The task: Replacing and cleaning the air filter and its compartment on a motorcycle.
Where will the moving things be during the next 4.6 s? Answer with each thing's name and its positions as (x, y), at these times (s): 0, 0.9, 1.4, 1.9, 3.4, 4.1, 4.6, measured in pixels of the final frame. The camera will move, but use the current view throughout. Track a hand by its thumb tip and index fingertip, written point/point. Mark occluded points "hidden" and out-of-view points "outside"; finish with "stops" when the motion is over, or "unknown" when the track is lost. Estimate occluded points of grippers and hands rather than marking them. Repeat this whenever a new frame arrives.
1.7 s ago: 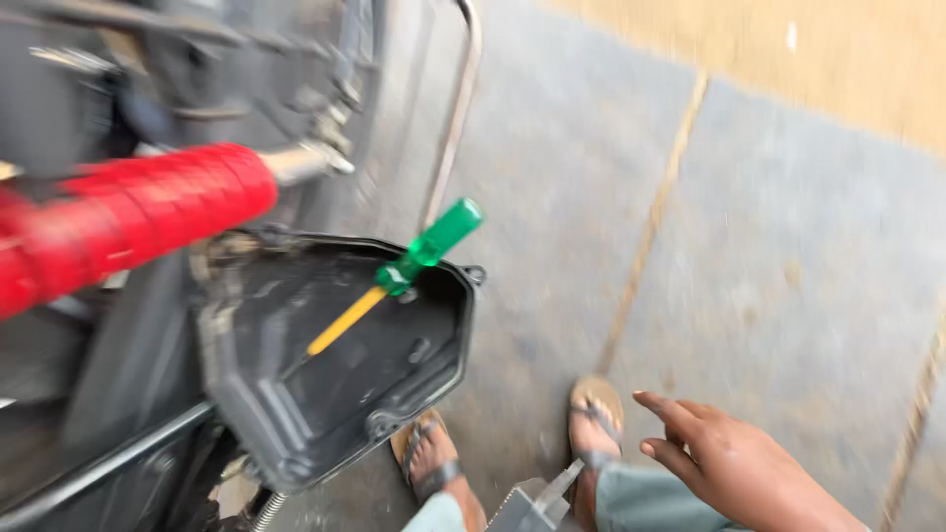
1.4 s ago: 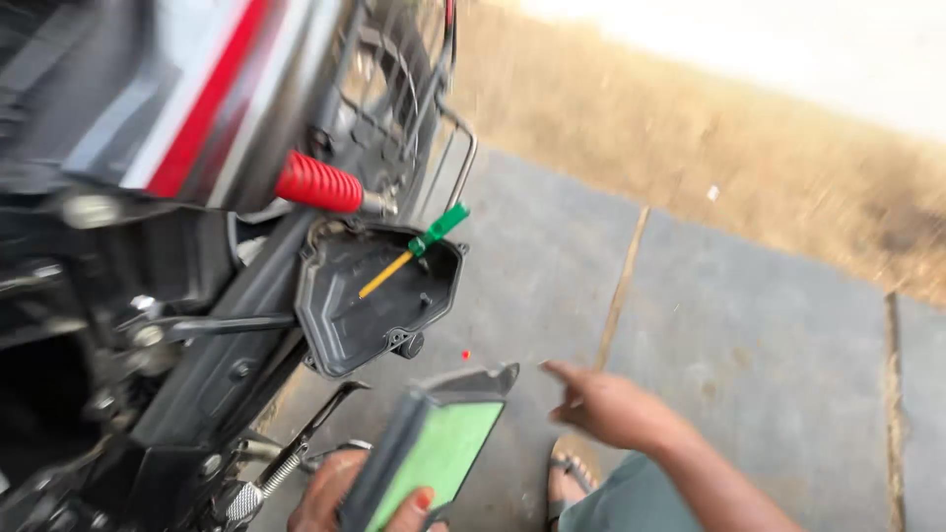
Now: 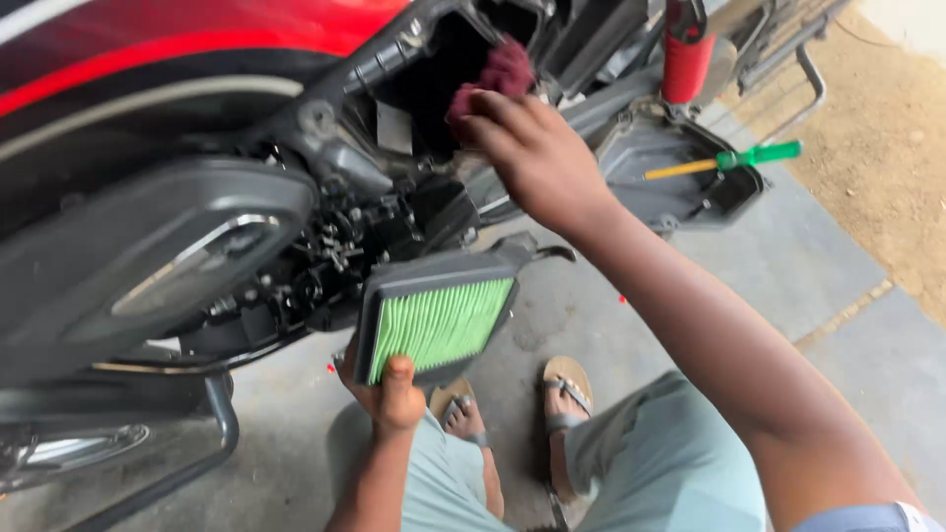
green pleated air filter: (440, 321) (412, 292) (444, 281) (427, 266) (483, 117) (442, 105) (442, 150)
maroon and beige cleaning rag: (495, 86) outside (520, 40) hidden hidden hidden hidden
left hand: (400, 352)/(398, 332) (380, 329)/(365, 290) (425, 316)/(406, 290) (407, 299)/(394, 278) (352, 205)/(351, 149) (420, 209)/(391, 137) (418, 179)/(346, 116)
right hand: (497, 156)/(474, 114) (551, 47)/(564, 6) (504, 99)/(504, 69) unknown

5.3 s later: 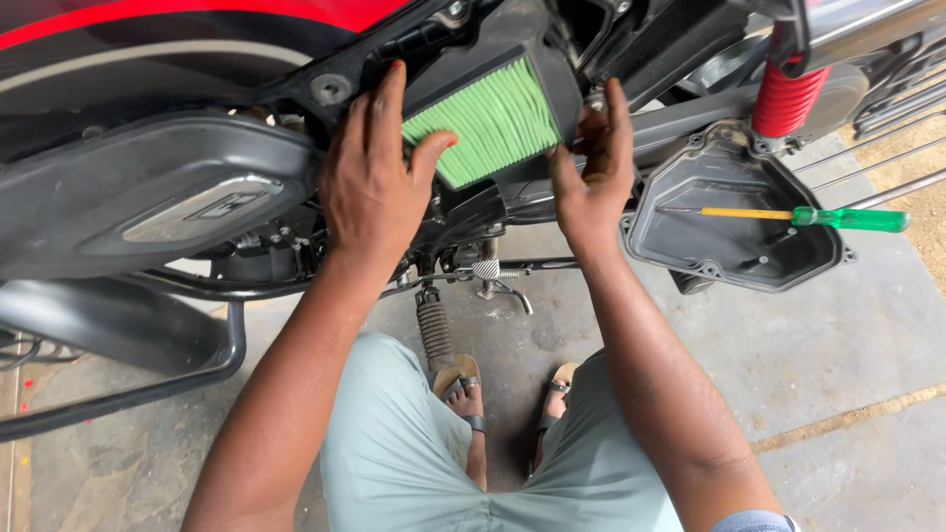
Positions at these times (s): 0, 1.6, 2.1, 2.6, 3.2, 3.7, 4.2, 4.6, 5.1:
green pleated air filter: (480, 121) (453, 105) (471, 102) (444, 97) (443, 98) (484, 118) (470, 103) (476, 103) (497, 105)
right hand: (552, 154)/(600, 89) (496, 170)/(508, 141) (504, 171)/(518, 146) (499, 175)/(502, 155) (485, 197)/(570, 129) (497, 203)/(578, 133) (492, 205)/(580, 128) (492, 200)/(576, 118) (512, 196)/(592, 130)

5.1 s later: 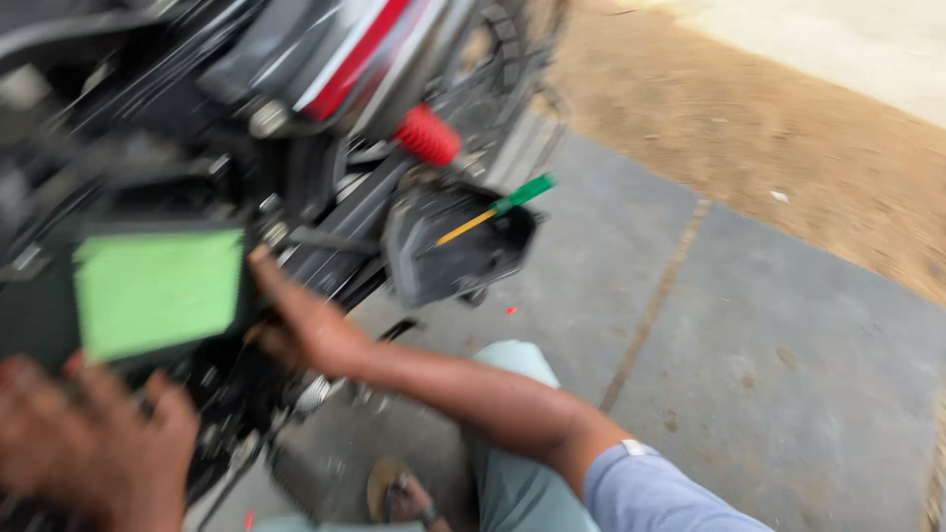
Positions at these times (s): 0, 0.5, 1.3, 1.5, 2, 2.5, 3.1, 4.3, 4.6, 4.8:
green pleated air filter: (160, 291) (172, 287) (164, 288) (147, 296) (140, 302) (119, 310) stops
maroon and beige cleaning rag: hidden hidden hidden hidden hidden outside outside outside outside (585, 455)
green-handled screwdriver with yellow shaft: (491, 213) (491, 213) (491, 213) (491, 213) (491, 213) (491, 213) (480, 200) (631, 396) (631, 396) hidden
black plastic air filter cover: (458, 239) (458, 239) (458, 239) (458, 239) (458, 239) (458, 239) (458, 239) hidden hidden (335, 439)
left hand: (152, 389)/(68, 359) (145, 397)/(66, 380) (119, 414)/(77, 378) (115, 416)/(70, 382) (122, 423)/(49, 396) (187, 418)/(85, 383) (427, 351)/(422, 340) unknown
right hand: (264, 333)/(262, 249) (262, 337)/(259, 256) (246, 325)/(247, 259) (222, 331)/(217, 257) (221, 308)/(201, 255) (233, 359)/(189, 315) (525, 209)/(488, 191) outside/(598, 517) outside (573, 464)/(576, 415)

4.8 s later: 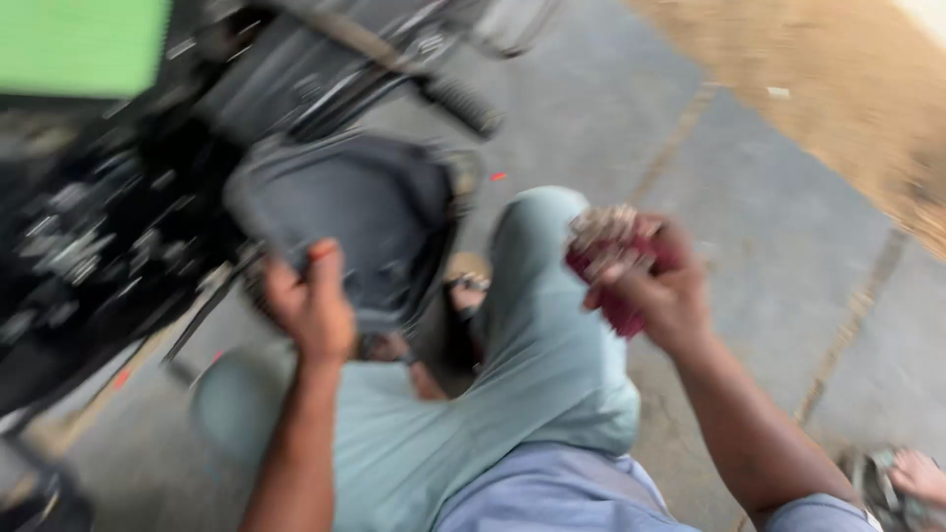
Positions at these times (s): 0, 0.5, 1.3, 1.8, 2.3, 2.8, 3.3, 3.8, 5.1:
maroon and beige cleaning rag: (618, 263) (414, 219) (349, 198) (347, 264) (342, 270) (303, 207) (368, 291) hidden (206, 260)
black plastic air filter cover: (355, 229) (306, 266) (237, 254) (246, 250) (258, 242) (345, 274) (324, 252) (369, 271) (264, 252)
left hand: (320, 257)/(309, 244) (298, 282)/(268, 252) (258, 274)/(206, 255) (257, 274)/(196, 259) (274, 272)/(224, 252) (306, 267)/(278, 237) (297, 278)/(262, 243) (219, 287)/(257, 265) (235, 297)/(263, 308)
right hand: (597, 279)/(605, 237) (444, 260)/(414, 234) (379, 205)/(367, 198) (390, 302)/(356, 281) (370, 308)/(335, 297) (339, 226)/(322, 198) (417, 336)/(372, 314) (492, 226)/(475, 196) (316, 285)/(265, 271)

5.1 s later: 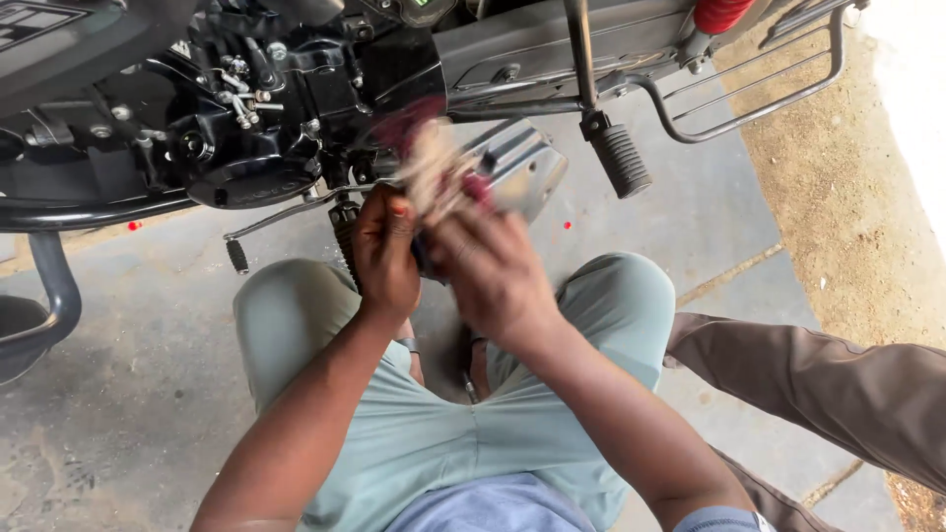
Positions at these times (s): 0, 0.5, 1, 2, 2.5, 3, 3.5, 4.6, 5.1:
maroon and beige cleaning rag: (432, 160) (509, 149) (442, 136) (359, 160) (496, 127) (481, 120) (436, 129) (460, 141) (472, 143)
black plastic air filter cover: (495, 185) (453, 211) (473, 169) (441, 158) (441, 212) (422, 219) (414, 217) (435, 231) (434, 231)
left hand: (402, 203)/(408, 227) (388, 203)/(390, 234) (384, 202)/(384, 233) (346, 202)/(368, 197) (376, 215)/(386, 245) (363, 226)/(372, 250) (362, 241)/(373, 247) (383, 234)/(380, 265) (379, 232)/(381, 263)
right hand: (476, 237)/(460, 199) (519, 201)/(504, 175) (465, 211)/(446, 169) (455, 211)/(425, 159) (496, 188)/(484, 138) (484, 192)/(471, 145) (479, 225)/(464, 176) (483, 222)/(454, 170) (488, 221)/(463, 179)

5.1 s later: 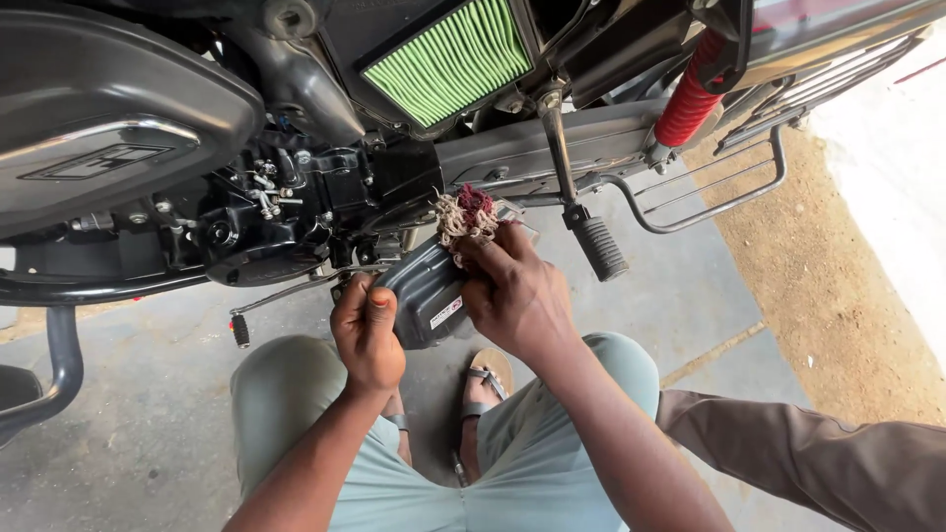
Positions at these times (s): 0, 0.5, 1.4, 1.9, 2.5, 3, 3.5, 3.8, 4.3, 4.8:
maroon and beige cleaning rag: (469, 216) (477, 219) (482, 231) (482, 227) (516, 202) (518, 292) (566, 243) (539, 305) (569, 231) (600, 246)
black plastic air filter cover: (432, 290) (438, 287) (438, 298) (435, 295) (421, 270) (426, 263) (451, 294) (440, 299) (456, 297) (461, 306)
left hand: (383, 289)/(382, 317) (383, 289)/(377, 320) (386, 297)/(388, 317) (384, 292)/(382, 318) (295, 271)/(336, 256) (279, 266)/(334, 232) (313, 266)/(344, 255) (310, 264)/(341, 245) (322, 261)/(346, 258) (328, 264)/(357, 249)
right hand: (480, 282)/(460, 245) (487, 271)/(469, 232) (487, 294)/(470, 252) (476, 292)/(458, 245) (487, 265)/(490, 221) (509, 300)/(500, 282) (566, 266)/(552, 244) (548, 288)/(541, 269) (579, 251)/(571, 233) (612, 254)/(592, 214)

